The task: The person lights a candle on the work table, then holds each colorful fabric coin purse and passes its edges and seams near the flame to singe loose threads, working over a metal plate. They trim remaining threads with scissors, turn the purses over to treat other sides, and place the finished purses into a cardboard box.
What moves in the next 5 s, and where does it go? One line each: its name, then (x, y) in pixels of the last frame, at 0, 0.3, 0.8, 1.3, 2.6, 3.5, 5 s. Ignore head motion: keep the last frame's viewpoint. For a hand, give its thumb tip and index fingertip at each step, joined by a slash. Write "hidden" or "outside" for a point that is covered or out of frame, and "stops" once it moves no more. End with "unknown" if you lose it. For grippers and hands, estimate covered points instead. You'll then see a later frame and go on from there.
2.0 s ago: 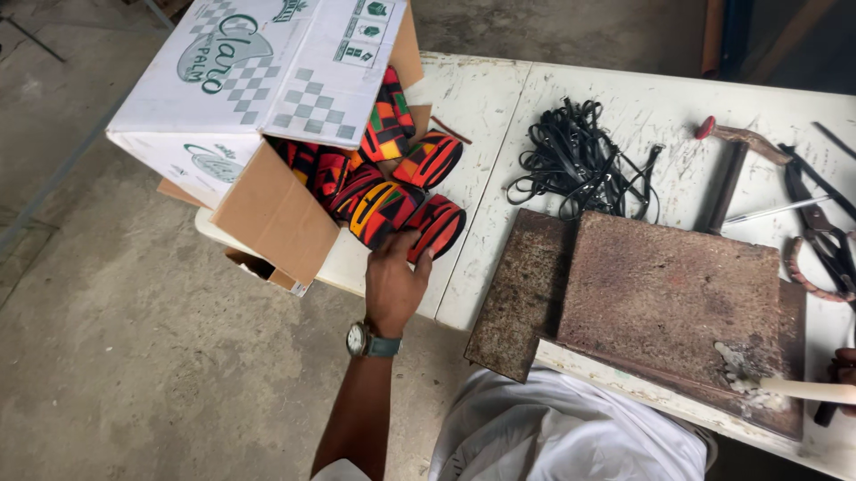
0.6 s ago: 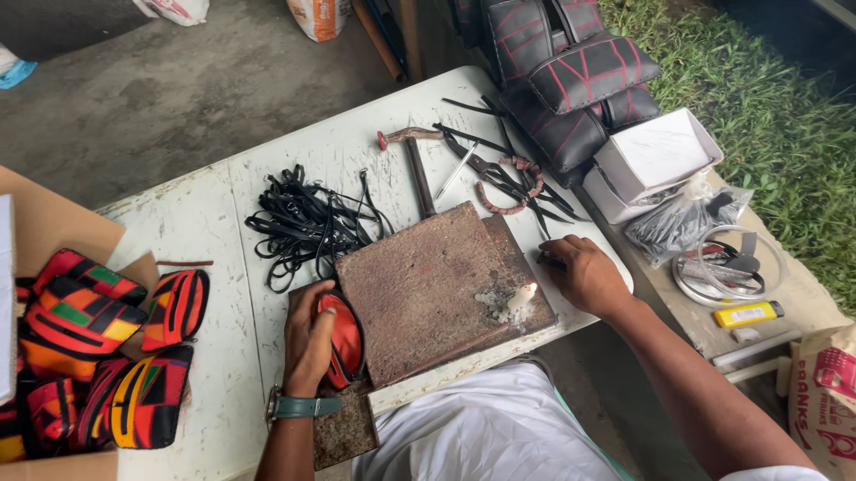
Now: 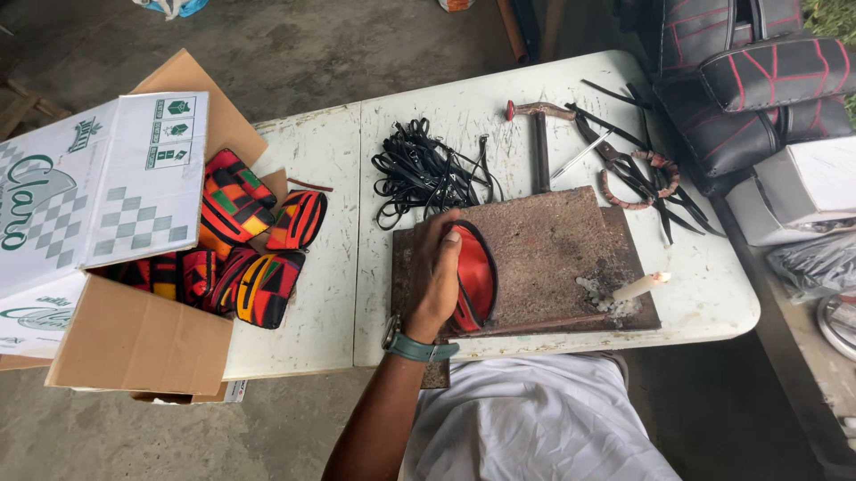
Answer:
red patterned fabric coin purse: (469, 275) (470, 298) (503, 274) (491, 308) (478, 316) (456, 325) (488, 259)
large scissors with wrapped handles: (626, 168) (626, 168) (626, 168) (626, 168) (626, 168) (626, 168) (716, 125)
dark metal bolt: (726, 319) (766, 350) (672, 269) (683, 294) stops
left hand: (452, 235)/(458, 216) (458, 253)/(467, 236) (487, 244)/(479, 222) (469, 258)/(487, 261) (477, 319)/(481, 297) (501, 379)/(448, 276) (490, 232)/(503, 214)
right hand: (756, 299)/(756, 281) (736, 372)/(731, 353) (665, 276)/(669, 255) (633, 382)/(632, 352) (510, 308)/(515, 302) (480, 322)/(481, 324) (715, 154)/(732, 146)

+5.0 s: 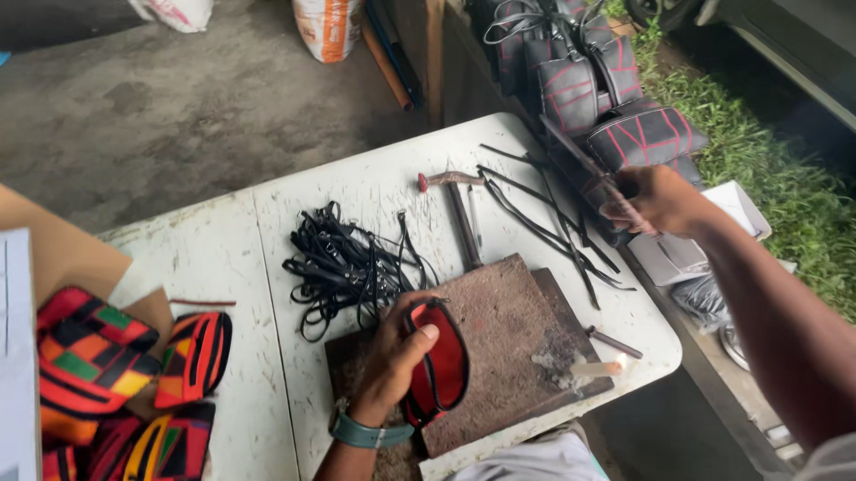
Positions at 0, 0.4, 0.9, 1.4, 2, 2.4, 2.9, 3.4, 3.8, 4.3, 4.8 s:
red patterned fabric coin purse: (436, 361) (482, 385) (454, 415) (429, 406) (425, 418) (432, 434) (431, 416) (450, 429) (443, 435) (425, 437) (398, 380)
large scissors with wrapped handles: (598, 184) (754, 304) (511, 369) (456, 353) (465, 338) (452, 383) (555, 443) (552, 434) (550, 442) (553, 453) (474, 348)
left hand: (434, 333)/(439, 303) (471, 349)/(465, 323) (429, 363)/(433, 374) (402, 377)/(413, 362) (394, 373)/(385, 358) (416, 383)/(409, 365) (410, 372)/(411, 364) (442, 380)/(447, 370) (443, 388)/(447, 376) (423, 390)/(421, 370) (407, 418)/(359, 360)
right hand: (604, 210)/(613, 199) (668, 298)/(692, 275) (483, 385)/(497, 372) (447, 366)/(459, 353) (436, 378)/(447, 362) (430, 396)/(450, 370) (551, 468)/(547, 437) (532, 450)/(535, 415) (517, 470)/(513, 432) (538, 476)/(559, 468) (435, 386)/(436, 364)

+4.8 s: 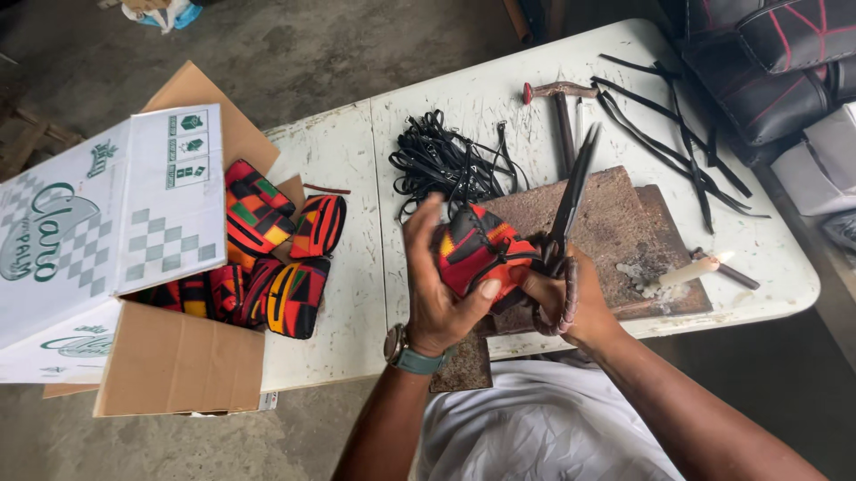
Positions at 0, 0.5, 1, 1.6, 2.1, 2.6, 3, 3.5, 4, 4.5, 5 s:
red patterned fabric coin purse: (481, 254) (457, 246) (493, 250) (499, 223) (503, 250) (503, 244) (487, 243) (503, 238) (517, 241) stops
large scissors with wrapped handles: (562, 240) (598, 382) (575, 374) (517, 259) (592, 242) (565, 235) (602, 325) (600, 383) (601, 333) (571, 255) (560, 260)
left hand: (484, 273)/(448, 218) (456, 288)/(440, 192) (504, 301)/(486, 207) (513, 253)/(490, 202) (503, 254)/(483, 208) (497, 309)/(484, 292) (494, 296)/(482, 292) (506, 288)/(500, 278) (505, 285)/(510, 281) (514, 280)/(526, 256) (517, 283)/(526, 252)
right hand: (517, 274)/(522, 259) (572, 401)/(586, 390) (546, 384)/(567, 382) (525, 292)/(524, 268) (538, 273)/(565, 257) (537, 261)/(547, 246) (563, 327)/(570, 338) (575, 394)/(581, 405) (564, 355)/(590, 356) (549, 288)/(553, 270) (541, 285)/(549, 267)

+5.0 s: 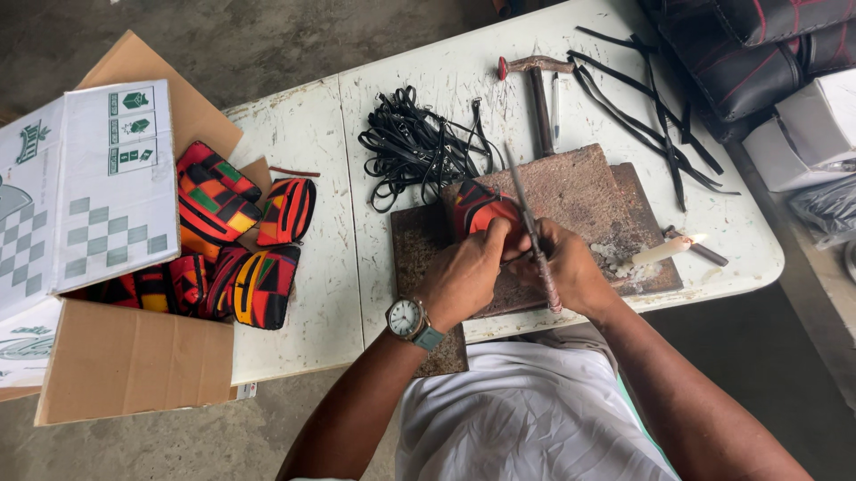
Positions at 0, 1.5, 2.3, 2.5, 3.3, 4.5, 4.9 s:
red patterned fabric coin purse: (487, 218) (509, 221) (507, 224) (504, 225) (510, 285) (540, 307) (660, 413)
large scissors with wrapped handles: (535, 240) (582, 287) (586, 312) (635, 370) (699, 185) (707, 188) (707, 188)
dark metal bolt: (702, 250) (702, 250) (702, 250) (702, 250) (702, 250) (828, 268) (743, 362)
left hand: (491, 265)/(500, 233) (519, 253)/(506, 246) (524, 223)/(507, 220) (513, 216)/(503, 210) (494, 303)/(499, 298) (508, 289)/(513, 289) (626, 392)/(627, 389)
right hand: (516, 266)/(523, 247) (554, 309)/(567, 316) (566, 320)/(590, 324) (608, 392)/(636, 377) (707, 216)/(718, 182) (823, 275)/(828, 263) (739, 390)/(704, 357)

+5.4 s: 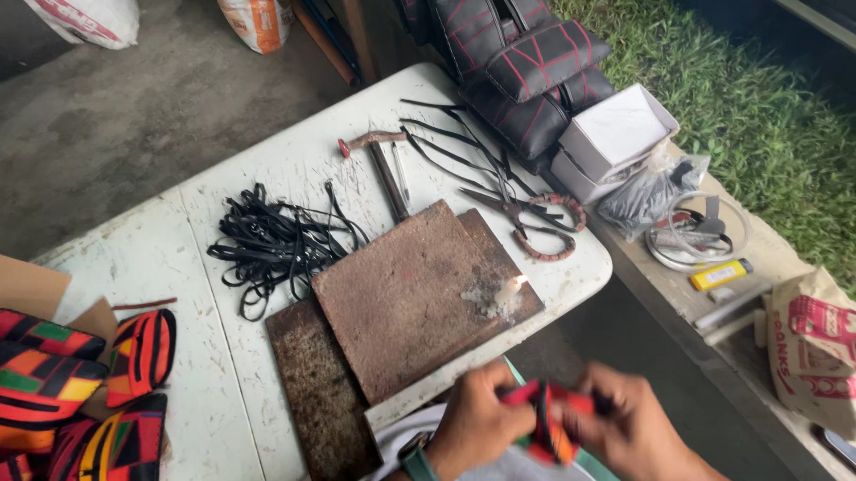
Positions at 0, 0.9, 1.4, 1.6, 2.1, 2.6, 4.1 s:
red patterned fabric coin purse: (552, 418) (580, 367) (586, 335) (586, 332) (594, 348) (591, 343) (563, 367)
dark metal bolt: (602, 402) (624, 334) (604, 291) (603, 287) (638, 301) (638, 300) (579, 327)
left hand: (536, 415)/(514, 407) (553, 364)/(550, 341) (560, 344)/(552, 320) (560, 340)/(548, 320) (559, 329)/(549, 314) (557, 326)/(547, 312) (557, 383)/(556, 365)
right hand: (563, 419)/(590, 417) (588, 350)/(607, 337) (590, 310)/(599, 293) (592, 309)/(600, 290) (599, 317)/(617, 295) (604, 316)/(617, 299) (597, 349)/(598, 316)

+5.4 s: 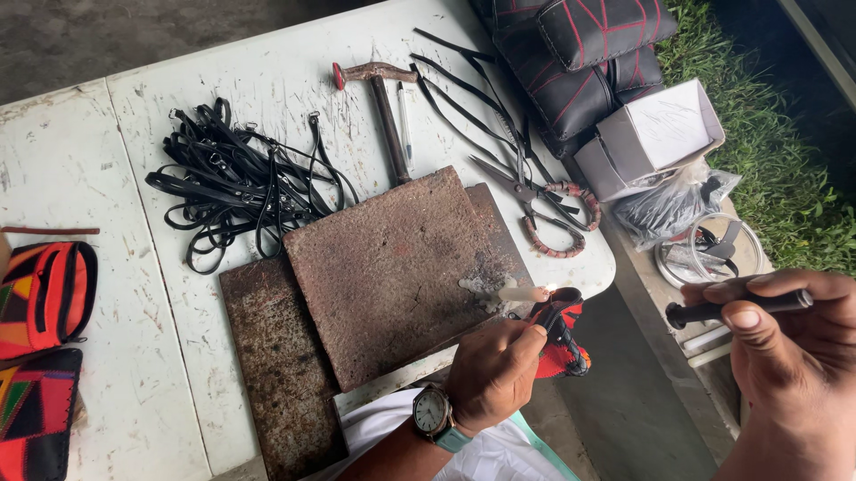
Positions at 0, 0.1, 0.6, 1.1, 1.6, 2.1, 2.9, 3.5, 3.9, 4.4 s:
red patterned fabric coin purse: (559, 334) (559, 333) (561, 333) (562, 334) (562, 346) (547, 358) (526, 362) (510, 367) (485, 361) (480, 365)
dark metal bolt: (738, 307) (735, 309) (723, 300) (687, 270) (634, 273) (606, 321) (692, 346) (643, 423) (576, 389) (611, 413)
left hand: (538, 347)/(544, 329) (539, 346)/(544, 327) (539, 345)/(544, 327) (542, 349)/(545, 329) (554, 382)/(563, 367) (553, 403)/(564, 392) (533, 409)/(543, 418) (513, 420)/(527, 419) (504, 417)/(515, 426) (486, 417)/(501, 414)
right hand: (740, 306)/(764, 307) (737, 308)/(760, 305) (730, 295)/(749, 294) (704, 259)/(704, 255) (637, 259)/(628, 243) (599, 328)/(607, 296) (680, 363)/(700, 317) (614, 433)/(643, 398) (570, 406)/(585, 372) (600, 422)/(629, 392)

